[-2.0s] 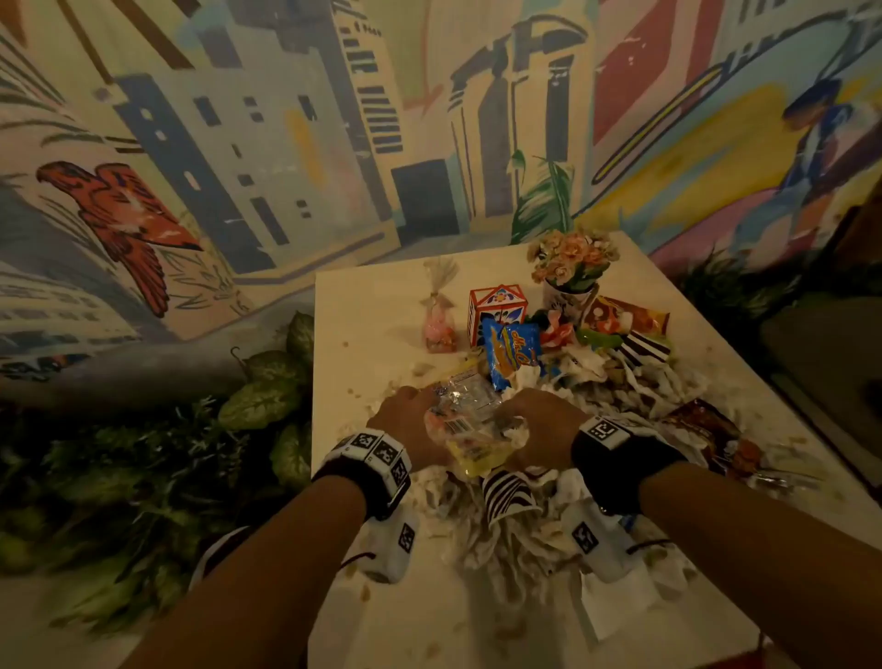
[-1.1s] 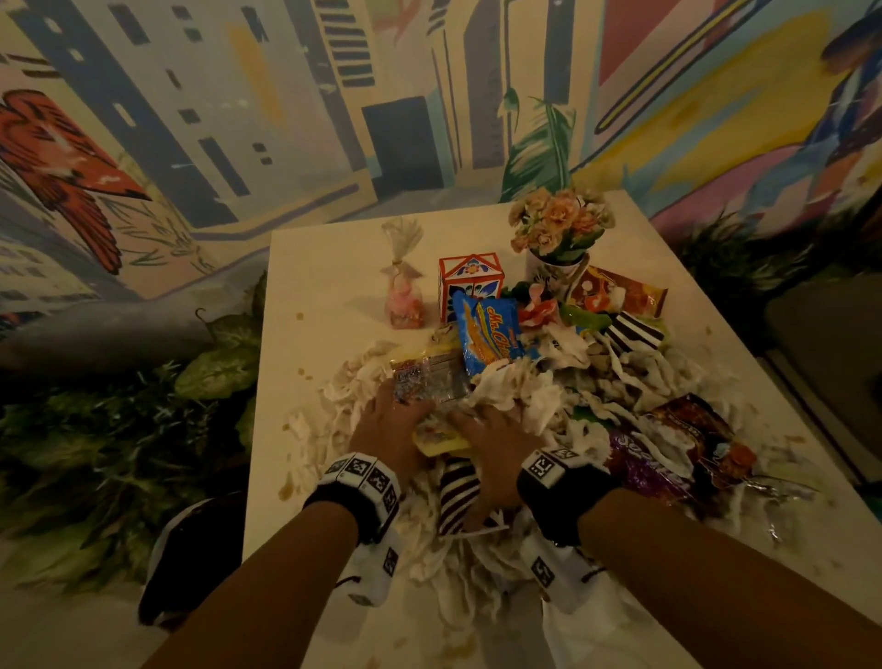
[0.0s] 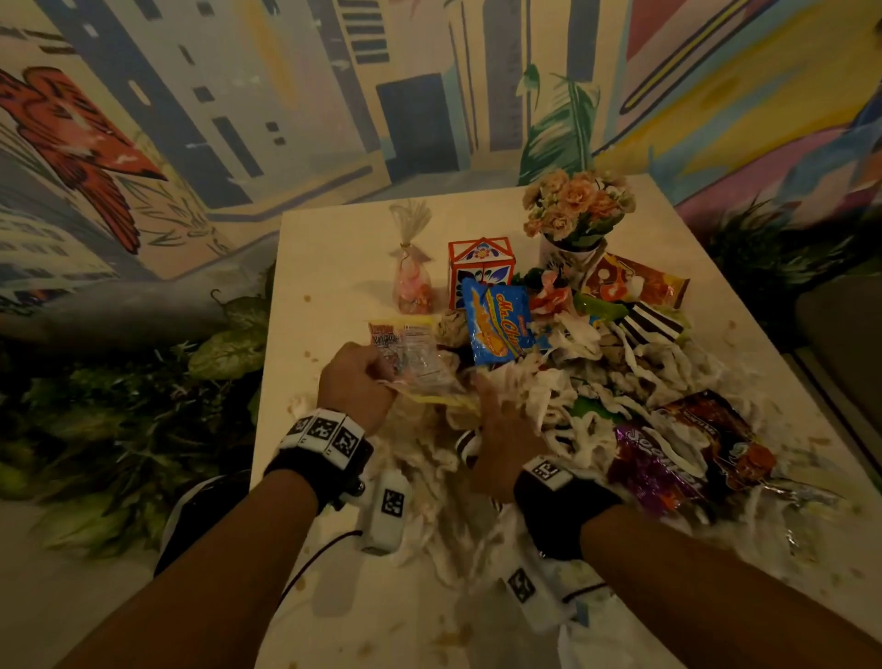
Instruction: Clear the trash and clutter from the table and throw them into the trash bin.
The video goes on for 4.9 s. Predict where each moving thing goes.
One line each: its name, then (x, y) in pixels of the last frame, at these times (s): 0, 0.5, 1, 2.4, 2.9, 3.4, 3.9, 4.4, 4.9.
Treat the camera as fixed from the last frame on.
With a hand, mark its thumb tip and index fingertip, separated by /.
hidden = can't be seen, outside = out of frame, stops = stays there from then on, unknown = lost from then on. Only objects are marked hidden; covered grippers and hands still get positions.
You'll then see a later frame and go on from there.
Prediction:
clear snack bag with yellow edge: (418, 363) (418, 345) (425, 346) (351, 269) (156, 286) (108, 383) (113, 499) (168, 513) (212, 528)
black-and-white striped paper cup: (470, 448) (520, 424) (546, 397) (558, 297) (302, 256) (149, 376) (112, 493) (188, 512) (223, 528)
left hand: (389, 385)/(390, 381) (382, 376)/(382, 365) (394, 367)/(387, 363) (336, 296)/(325, 284) (152, 326)/(159, 303) (82, 400)/(78, 390) (91, 517)/(79, 518) (142, 527)/(137, 528) (196, 539)/(194, 527)
right hand: (466, 457)/(479, 375) (490, 428)/(509, 338) (513, 404)/(525, 353) (523, 299)/(514, 248) (268, 240)/(274, 172) (135, 361)/(135, 337) (109, 473)/(97, 480) (171, 504)/(192, 482) (206, 515)/(229, 497)

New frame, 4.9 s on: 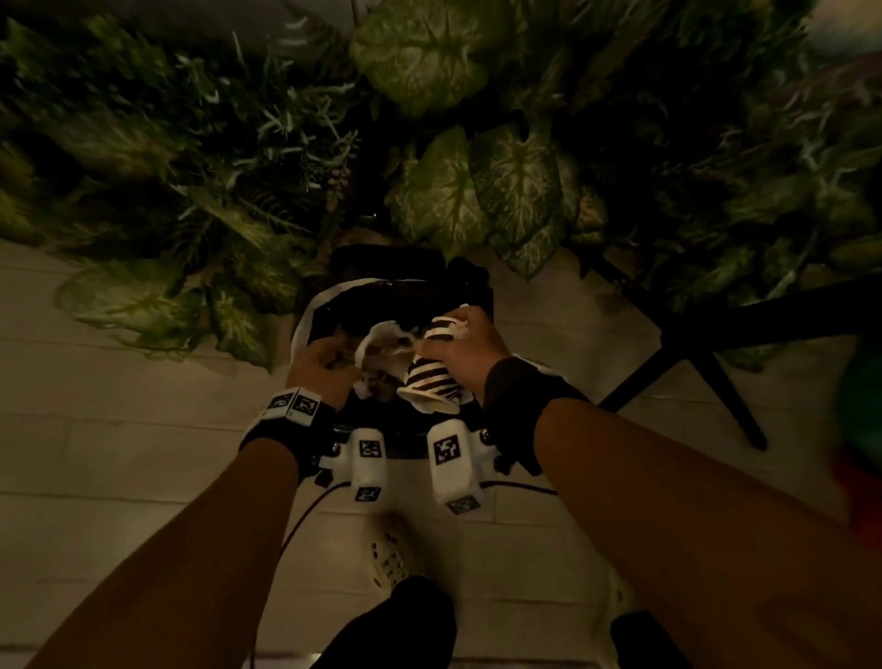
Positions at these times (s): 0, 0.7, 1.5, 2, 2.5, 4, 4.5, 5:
black-and-white striped paper cup: (436, 368) (381, 357) stops
small wad of stained tissues: outside outside outside outside outside hidden (508, 127) (370, 325)
large wad of white tissues: outside outside outside outside outside hidden outside (449, 339)
left hand: (361, 368)/(347, 348) (236, 328)/(248, 322) unknown
right hand: (413, 340)/(440, 318) (346, 281)/(362, 303) unknown

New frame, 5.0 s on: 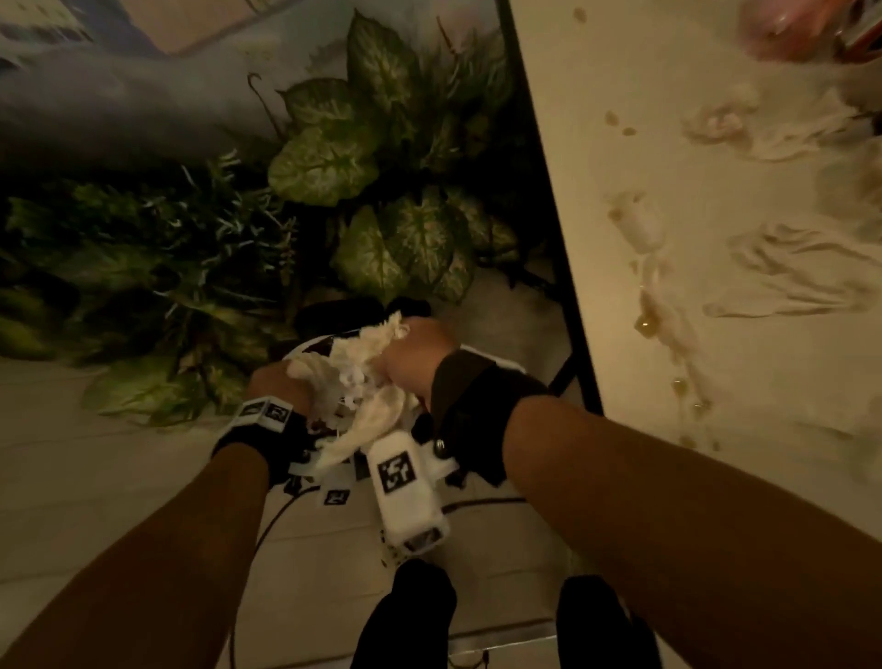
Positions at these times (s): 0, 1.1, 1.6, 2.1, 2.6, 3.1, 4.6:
large wad of white tissues: (365, 379) (365, 399) (365, 399) (365, 399) hidden hidden hidden
stained tissue strips: (655, 276) (655, 276) (655, 276) (655, 276) (679, 325) (821, 247) (866, 152)
bunch of crumpled tissues: (799, 269) (799, 269) (799, 269) (799, 269) (799, 269) (799, 269) outside
left hand: (305, 383)/(299, 378) (263, 426)/(267, 427) (310, 230)/(319, 224) (732, 160)/(714, 108) (684, 270)/(716, 250) (877, 239)/(851, 165) (827, 148)/(849, 119)
right hand: (376, 360)/(376, 357) (368, 361)/(385, 351) (361, 287)/(362, 289) outside outside outside outside

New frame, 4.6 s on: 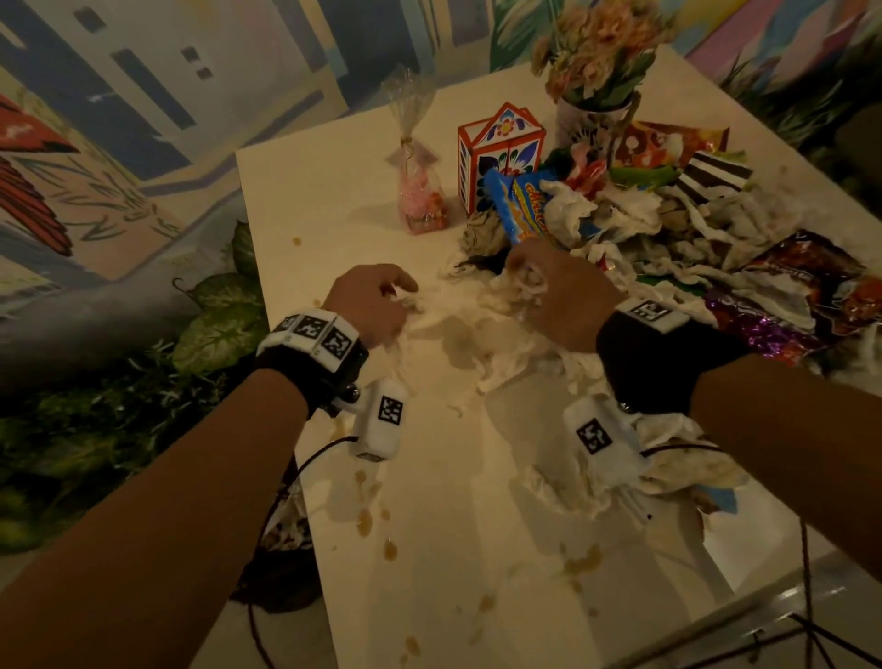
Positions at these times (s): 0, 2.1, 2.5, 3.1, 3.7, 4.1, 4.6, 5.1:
stained tissue strips: (413, 310) (194, 516) (228, 527) (194, 535) hidden hidden hidden hidden
bunch of crumpled tissues: (507, 317) (262, 470) (279, 488) (299, 511) (299, 511) (299, 511) hidden hidden
left hand: (404, 308)/(415, 288) (200, 521)/(207, 520) (224, 534)/(220, 519) (150, 541)/(159, 538) (164, 358)/(168, 363) (370, 300)/(373, 268) (418, 282)/(427, 282) (507, 244)/(497, 206)
right hand: (531, 309)/(507, 274) (217, 477)/(215, 489) unknown

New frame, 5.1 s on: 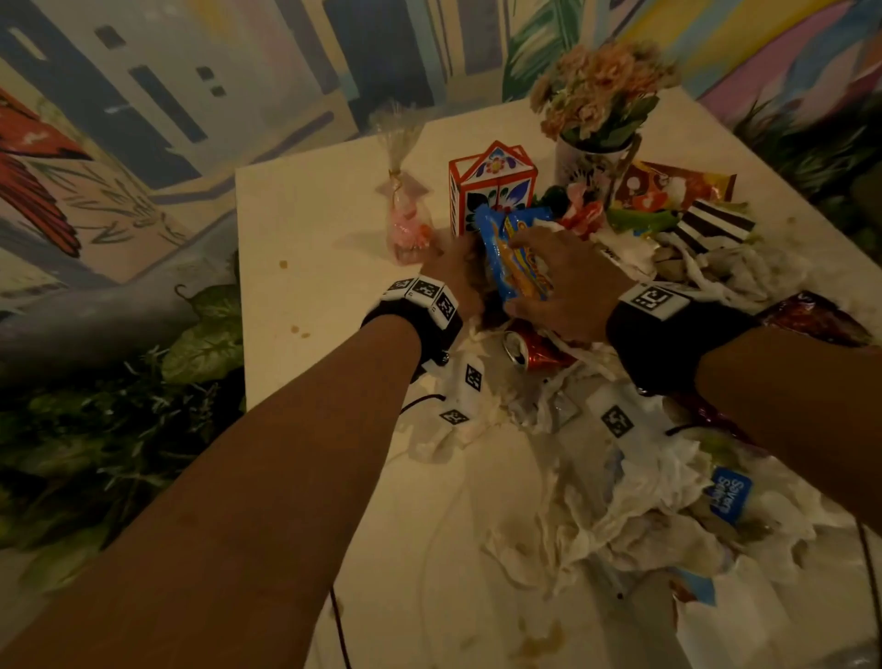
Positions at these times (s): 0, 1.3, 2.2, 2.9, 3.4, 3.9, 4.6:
crumpled brown paper ball: (466, 262) (401, 291) (394, 318) (392, 334) (391, 327) (365, 310) (118, 380)
blue Mr. Chips bag: (510, 251) (498, 324) (480, 318) (482, 375) (494, 360) (514, 276) (278, 204)
red soda can: (537, 350) (537, 350) (537, 350) (488, 520) (467, 448) (510, 316) (267, 247)
left hand: (490, 283)/(484, 243) (399, 312)/(400, 268) (391, 345)/(396, 305) (392, 364)/(390, 318) (389, 358)/(384, 309) (367, 345)/(359, 292) (121, 425)/(101, 362)
right hand: (504, 308)/(513, 237) (518, 395)/(470, 333) (516, 346)/(497, 302) (488, 561)/(450, 473) (481, 464)/(463, 418) (526, 336)/(524, 303) (267, 255)/(280, 200)

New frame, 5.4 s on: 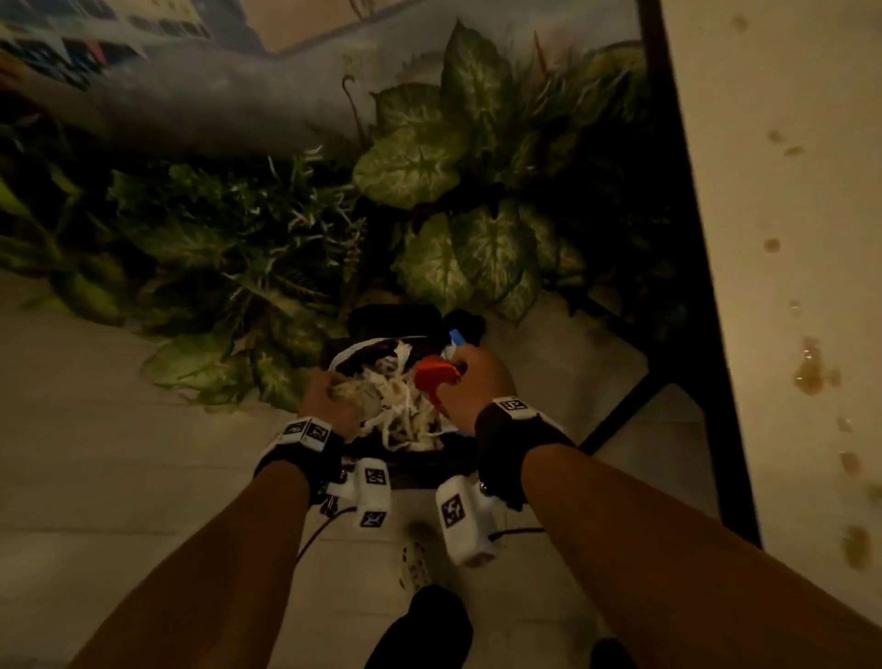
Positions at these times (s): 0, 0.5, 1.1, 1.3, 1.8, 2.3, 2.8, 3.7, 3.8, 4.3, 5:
crumpled brown paper ball: (351, 390) (371, 379) (367, 366) hidden hidden hidden hidden hidden hidden hidden hidden
blue Mr. Chips bag: (455, 342) (447, 355) (423, 421) stops
red soda can: (436, 377) (432, 381) (414, 387) hidden hidden hidden hidden hidden hidden hidden hidden
small twisted tissue piece: hidden hidden hidden hidden hidden outside outside outside outside outside (390, 336)
Savers Select wrapper with tissues: outside outside outside outside outside outside outside outside outside outside (535, 356)
left hand: (351, 409)/(345, 386) (381, 401)/(352, 367) (352, 374)/(344, 366) (361, 330)/(360, 324) outside outside outside outside outside outside (392, 323)/(383, 317)
right hand: (441, 377)/(449, 380) (441, 387)/(439, 382) (418, 379)/(417, 356) (383, 360)/(402, 377) outside outside outside outside outside outside (529, 270)/(529, 253)

